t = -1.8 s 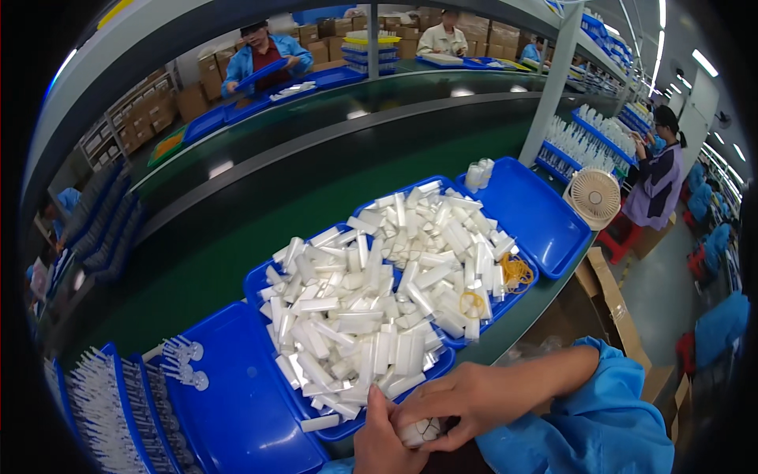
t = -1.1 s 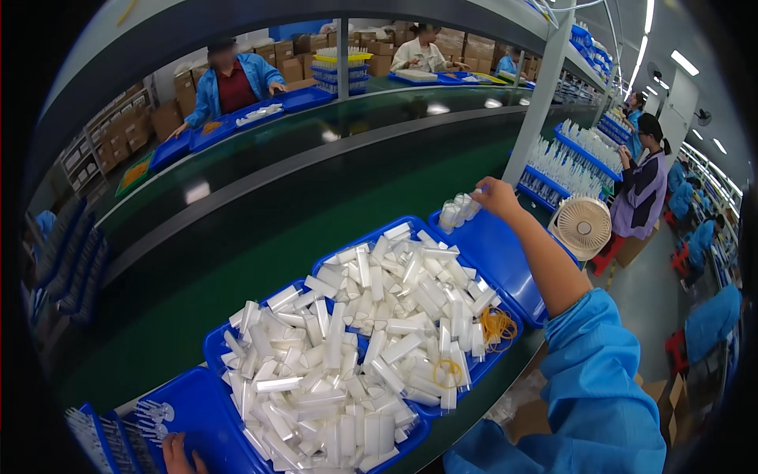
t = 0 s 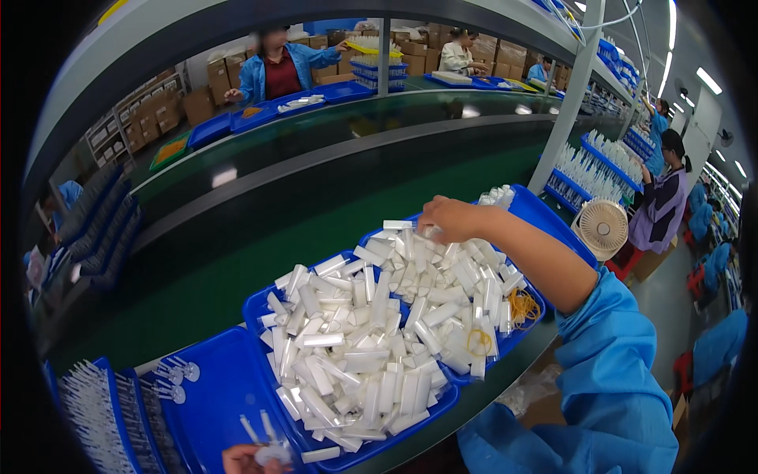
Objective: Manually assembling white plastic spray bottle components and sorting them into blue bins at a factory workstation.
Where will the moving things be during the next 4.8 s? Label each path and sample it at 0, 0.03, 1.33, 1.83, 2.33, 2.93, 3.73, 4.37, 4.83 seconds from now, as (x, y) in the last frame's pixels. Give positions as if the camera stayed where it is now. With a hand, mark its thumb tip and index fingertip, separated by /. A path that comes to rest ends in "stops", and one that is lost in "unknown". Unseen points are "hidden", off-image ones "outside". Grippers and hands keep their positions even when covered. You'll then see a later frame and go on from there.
white pronged round holder: (271, 454) (281, 456) (440, 457) (432, 458) (421, 471) (439, 458) (440, 460) (417, 460) (382, 471)
white plastic tube: (431, 232) (432, 231) (451, 404) (442, 435) (425, 434) (455, 427) (457, 435) (437, 442) (408, 438)
white plastic tube: hidden hidden hidden hidden (435, 276) (447, 373) (454, 401) (431, 429) (400, 432)
left hand: (274, 459)/(258, 449) (283, 462)/(267, 451) (433, 462)/(437, 456) (426, 463)/(418, 453) (419, 467)/(403, 452) (435, 456)/(438, 453) (435, 461)/(442, 461) (420, 461)/(407, 453) (393, 464)/(379, 451)
right hand: (439, 239)/(421, 229) (440, 239)/(423, 229) (456, 388)/(453, 385) (450, 420)/(432, 405) (440, 278)/(431, 271) (443, 344)/(421, 345) (456, 381)/(447, 378) (435, 410)/(421, 404) (382, 269)/(378, 252)

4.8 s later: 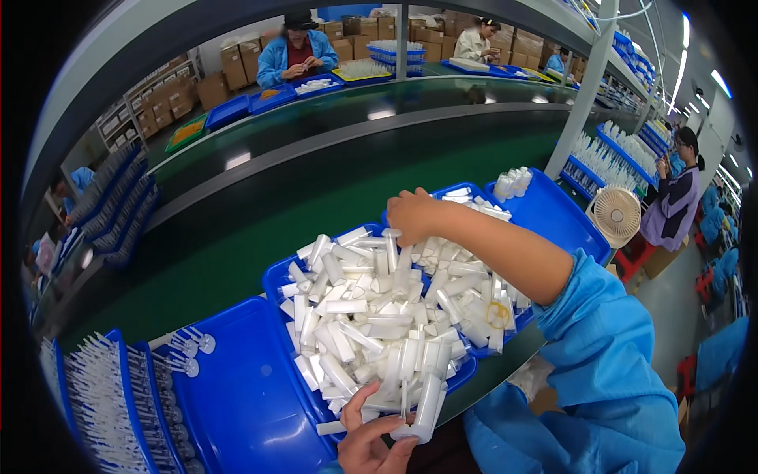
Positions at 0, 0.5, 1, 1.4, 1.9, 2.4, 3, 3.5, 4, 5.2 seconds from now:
white pronged round holder: (410, 433) (435, 422) (434, 419) (445, 426) (430, 425) (422, 430) (449, 427) (447, 423) (447, 425) (446, 449)
white plastic tube: (430, 405) (451, 397) (454, 394) (468, 404) (434, 390) (427, 396) (462, 393) (462, 388) (460, 391) hidden
white plastic tube: (423, 399) (439, 395) (438, 391) (448, 398) hidden hidden hidden hidden hidden hidden
white plastic tube: (393, 235) (443, 322) (450, 340) (463, 363) (441, 387) hidden hidden hidden hidden hidden
white plastic tube: hidden hidden hidden hidden hidden (395, 256) (459, 329) (447, 344) (448, 360) hidden
left hand: (413, 434)/(400, 418) (434, 430)/(431, 425) (433, 425)/(434, 421) (442, 432)/(447, 432) (430, 427)/(413, 418) (422, 434)/(410, 423) (447, 430)/(448, 426) (448, 423)/(448, 420) (446, 426)/(449, 422) (473, 464)/(479, 419)
right hand: (405, 242)/(401, 226) (441, 327)/(413, 306) (449, 335)/(426, 325) (460, 359)/(458, 353) (408, 314)/(395, 294) (398, 264)/(391, 252) (430, 289)/(451, 311) (415, 299)/(446, 322) (436, 336)/(437, 341) (476, 468)/(454, 449)

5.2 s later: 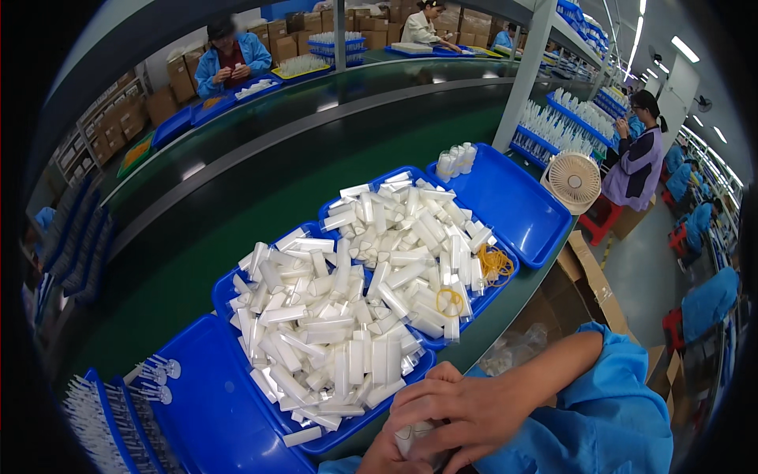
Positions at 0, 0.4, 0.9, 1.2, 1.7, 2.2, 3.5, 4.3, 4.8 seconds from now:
white pronged round holder: (417, 448) (410, 441) (380, 428) outside (341, 438) (410, 440) (473, 152) stops
yellow rubber band: (449, 301) (449, 295) (431, 347) (407, 419) (380, 448) (417, 443) hidden hidden hidden
white pronged round holder: hidden hidden (160, 393) (160, 393) (160, 393) (160, 393) (193, 396) (322, 461) (400, 432)
white plastic tube: hidden hidden hidden hidden hidden hidden (347, 198) (393, 264) (408, 343)
left hand: (434, 469)/(439, 419) (436, 452)/(432, 428) (419, 422)/(401, 415) outside (373, 447)/(275, 381) (416, 455)/(375, 406) (189, 400)/(185, 396) (325, 465)/(308, 459) (399, 432)/(399, 424)
right hand: (442, 470)/(412, 455) (447, 305)/(445, 290) (429, 329)/(433, 321) (420, 353)/(423, 379) (463, 422)/(414, 436) (423, 450)/(387, 432) (353, 197)/(356, 190) (391, 270)/(374, 263) (404, 327)/(381, 316)

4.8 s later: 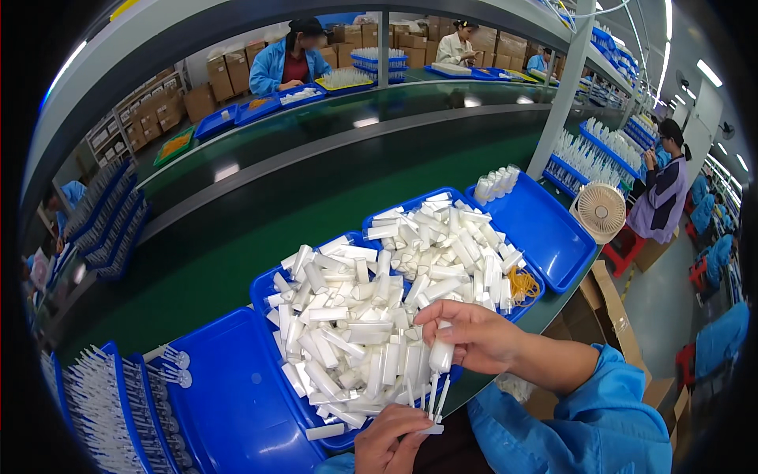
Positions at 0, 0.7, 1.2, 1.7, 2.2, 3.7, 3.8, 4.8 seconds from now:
white pronged round holder: (429, 427) (426, 434) (395, 427) (388, 439) (426, 431) (403, 432) (405, 432) (432, 432)
white plastic tube: (442, 348) (450, 384) (411, 390) (403, 401) (445, 394) (418, 396) (421, 395) (441, 403)
white plastic tube: hidden hidden hidden (380, 236) (421, 352) (405, 393) (408, 392) (416, 389)
white plastic tube: hidden hidden hidden hidden hidden (378, 276) (381, 291) (436, 388)
left hand: (425, 429)/(426, 422) (422, 433)/(416, 423) (400, 432)/(389, 422) (401, 441)/(387, 428) (429, 435)/(429, 429) (404, 437)/(402, 429) (404, 435)/(403, 428) (423, 431)/(421, 428)
right hand: (439, 333)/(419, 322) (449, 380)/(448, 377) (394, 350)/(381, 346) (389, 244)/(377, 222) (390, 329)/(388, 338) (375, 269)/(354, 242) (372, 291)/(349, 261) (424, 380)/(428, 378)

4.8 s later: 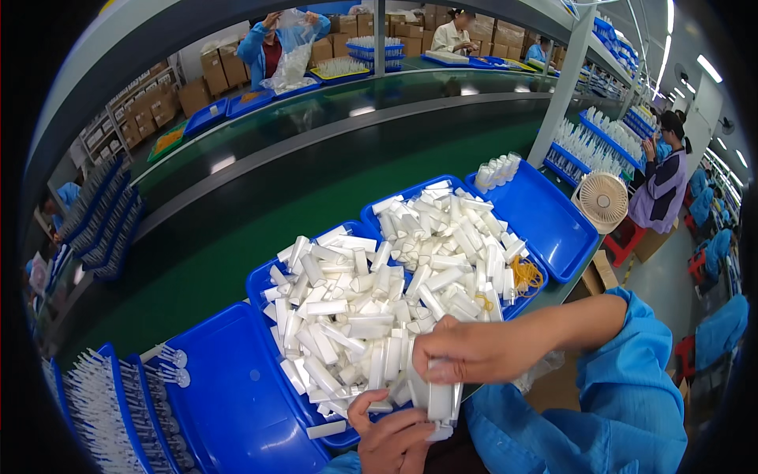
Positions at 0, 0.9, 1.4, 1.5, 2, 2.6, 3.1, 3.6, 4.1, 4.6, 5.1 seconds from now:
white pronged round holder: (437, 431) (406, 432) (437, 432) (437, 432) (450, 427) (463, 424) (475, 423) (486, 415) (475, 408) (424, 423) (424, 439)
white plastic tube: (445, 401) (413, 392) (444, 393) (443, 394) (456, 398) (471, 411) hidden hidden hidden hidden hidden
white plastic tube: (419, 386) (385, 390) (406, 389) (406, 389) (419, 382) (435, 399) hidden hidden hidden hidden hidden
white plastic tube: (441, 385) (404, 386) (428, 388) hidden hidden hidden hidden hidden hidden hidden hidden
white plastic tube: hidden (418, 226) (418, 334) (421, 348) (440, 369) (457, 403) hidden hidden hidden hidden hidden
yellow rubber band: hidden hidden hidden hidden hidden hidden hidden (516, 269) (508, 258) (456, 364) (437, 415)
left hand: (427, 429)/(426, 426) (411, 431)/(405, 425) (436, 432)/(433, 429) (436, 431)/(432, 428) (447, 433)/(445, 428) (452, 436)/(406, 405) (444, 421)/(456, 398) (486, 443)/(470, 430) (480, 427)/(468, 425) (445, 417)/(429, 404) (440, 436)/(372, 379)
right hand: (429, 377)/(431, 374) (423, 241)/(411, 223) (406, 327)/(373, 306) (408, 333)/(376, 321) (433, 352)/(437, 349) (449, 393)/(449, 391) (454, 452)/(426, 409) (512, 282)/(523, 266) (514, 251)/(524, 252) (466, 361)/(469, 354) (475, 461)/(425, 449)

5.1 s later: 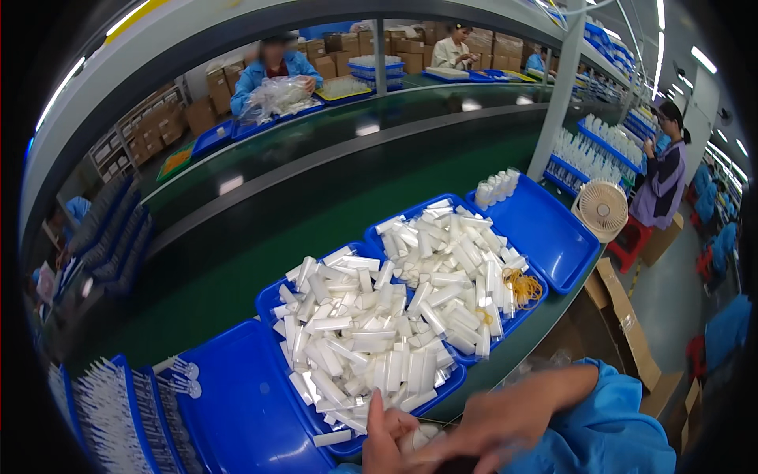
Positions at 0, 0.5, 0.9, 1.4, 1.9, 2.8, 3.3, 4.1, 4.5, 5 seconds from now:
white pronged round holder: (418, 441) (396, 438) (519, 251) (541, 241) (523, 183) (520, 175) stops
yellow rubber band: (436, 422) (424, 434) hidden hidden hidden hidden hidden hidden hidden hidden
white pronged round holder: (192, 387) (192, 387) (192, 387) (195, 373) (217, 389) (286, 426) (430, 431) (437, 425) (438, 437) (412, 435)
white plastic tube: hidden hidden hidden hidden hidden (480, 221) (452, 350) (461, 367) (456, 417) (427, 406)
left hand: (440, 443)/(375, 387) (416, 422)/(346, 377) (338, 466)/(300, 411) (202, 383)/(189, 363) (192, 371)/(180, 359) (286, 457)/(272, 445) (430, 436)/(429, 429) (432, 429)/(436, 425) (434, 439)/(432, 424) (418, 439)/(401, 423)
right hand: (471, 466)/(424, 454) (436, 424)/(388, 394) (526, 264)/(525, 239) (540, 221)/(541, 217) (521, 167)/(522, 166) (476, 232)/(476, 220) (458, 341)/(458, 340) (465, 372)/(461, 359) (457, 420)/(449, 410) (436, 251)/(423, 249)

